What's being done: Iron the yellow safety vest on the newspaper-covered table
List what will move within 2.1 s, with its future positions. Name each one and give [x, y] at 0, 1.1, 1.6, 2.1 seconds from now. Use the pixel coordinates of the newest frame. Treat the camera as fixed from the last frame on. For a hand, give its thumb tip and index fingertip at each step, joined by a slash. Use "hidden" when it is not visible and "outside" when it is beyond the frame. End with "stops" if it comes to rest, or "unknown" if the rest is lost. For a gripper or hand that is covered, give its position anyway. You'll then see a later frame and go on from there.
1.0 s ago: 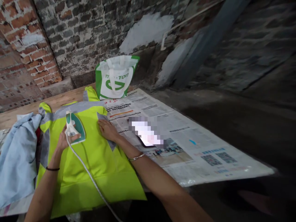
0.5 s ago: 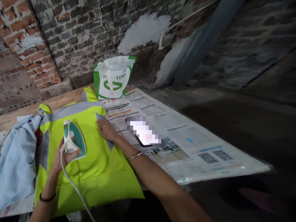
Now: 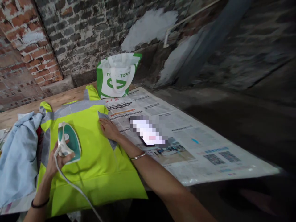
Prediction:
white and teal clothes iron: [68, 142] hidden hidden [73, 137]

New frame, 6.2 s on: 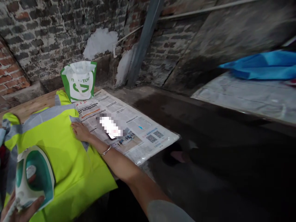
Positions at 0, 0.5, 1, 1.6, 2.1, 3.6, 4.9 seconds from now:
white and teal clothes iron: hidden hidden [44, 162] [54, 131] [66, 158] [66, 142] [62, 136]

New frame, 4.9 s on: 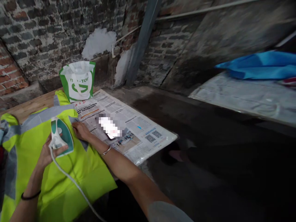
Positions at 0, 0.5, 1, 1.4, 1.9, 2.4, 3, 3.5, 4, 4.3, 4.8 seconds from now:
white and teal clothes iron: [61, 137] [55, 140] [40, 154] [40, 138] [48, 164] [50, 138] [64, 153] [60, 137] [57, 166] [46, 139] [43, 170]
left hand: [67, 145]/[62, 137] [63, 148]/[56, 137] [47, 160]/[42, 152] [48, 140]/[42, 136] [53, 178]/[50, 166] [58, 144]/[54, 139] [71, 167]/[66, 153] [69, 143]/[63, 136] [64, 184]/[61, 174] [52, 141]/[49, 138] [49, 184]/[46, 172]

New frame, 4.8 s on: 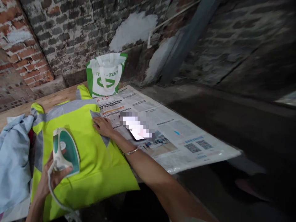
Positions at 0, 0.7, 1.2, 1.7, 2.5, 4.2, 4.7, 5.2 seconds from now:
white and teal clothes iron: [65, 152] [61, 126] [59, 160] [56, 131] [57, 163] hidden [86, 134] [81, 125]
left hand: [70, 165]/[67, 155] [69, 130]/[62, 125] [64, 178]/[60, 164] [62, 135]/[57, 130] [62, 179]/[58, 168] unknown

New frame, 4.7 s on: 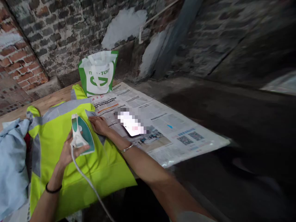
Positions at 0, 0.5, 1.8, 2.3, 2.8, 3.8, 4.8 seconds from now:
white and teal clothes iron: [81, 135] [76, 126] [68, 155] hidden hidden [55, 142] [69, 131]
left hand: [88, 147]/[82, 136] [83, 134]/[78, 126] [73, 170]/[69, 155] unknown

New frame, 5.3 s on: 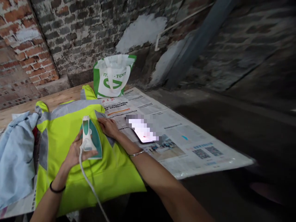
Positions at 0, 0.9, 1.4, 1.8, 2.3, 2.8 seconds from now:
white and teal clothes iron: [91, 139] [71, 156] [65, 130] [70, 142] [70, 141] [67, 138]
left hand: [96, 153]/[92, 142] [77, 172]/[75, 167] [75, 134]/[68, 135] [85, 156]/[73, 141] [66, 170]/[55, 161] [67, 172]/[53, 164]
right hand: [101, 124]/[96, 121] [100, 124]/[96, 121] [99, 126]/[95, 124] [64, 134]/[67, 130] [66, 138]/[68, 134] [61, 135]/[65, 130]

